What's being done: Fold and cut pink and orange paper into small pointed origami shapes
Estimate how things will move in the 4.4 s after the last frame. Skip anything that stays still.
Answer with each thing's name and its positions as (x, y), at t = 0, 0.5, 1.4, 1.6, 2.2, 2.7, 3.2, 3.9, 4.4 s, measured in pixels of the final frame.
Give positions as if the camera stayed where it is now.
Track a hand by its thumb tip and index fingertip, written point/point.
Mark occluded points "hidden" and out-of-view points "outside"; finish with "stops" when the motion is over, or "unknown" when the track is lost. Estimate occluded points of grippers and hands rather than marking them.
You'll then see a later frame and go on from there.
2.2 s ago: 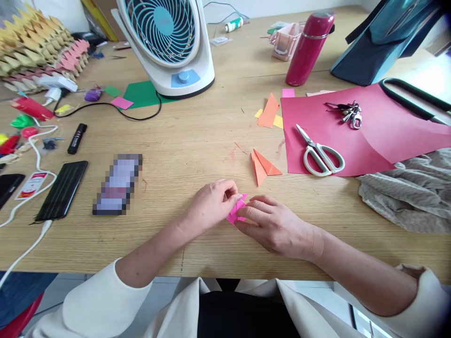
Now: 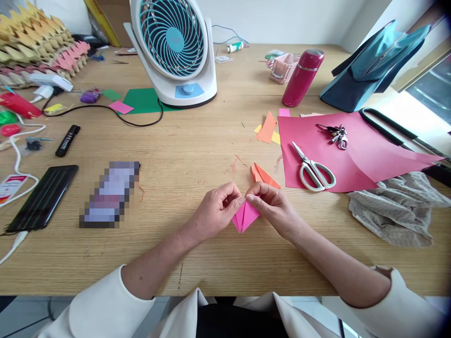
pink folded origami paper: (245, 215) (248, 212) (249, 200) (244, 198) (246, 199) (241, 203) (244, 200) (242, 205) (244, 206)
left hand: (246, 198)/(235, 208) (241, 199)/(233, 208) (248, 201)/(243, 206) (242, 195)/(238, 203) (248, 200)/(247, 202) (244, 201)/(236, 207) (249, 201)/(239, 207) (247, 200)/(241, 205) (247, 200)/(237, 208)
right hand: (245, 197)/(251, 204) (247, 193)/(251, 199) (256, 184)/(258, 193) (251, 187)/(254, 194) (251, 190)/(255, 197) (247, 195)/(252, 201) (248, 194)/(260, 202) (245, 198)/(252, 203) (246, 196)/(253, 204)

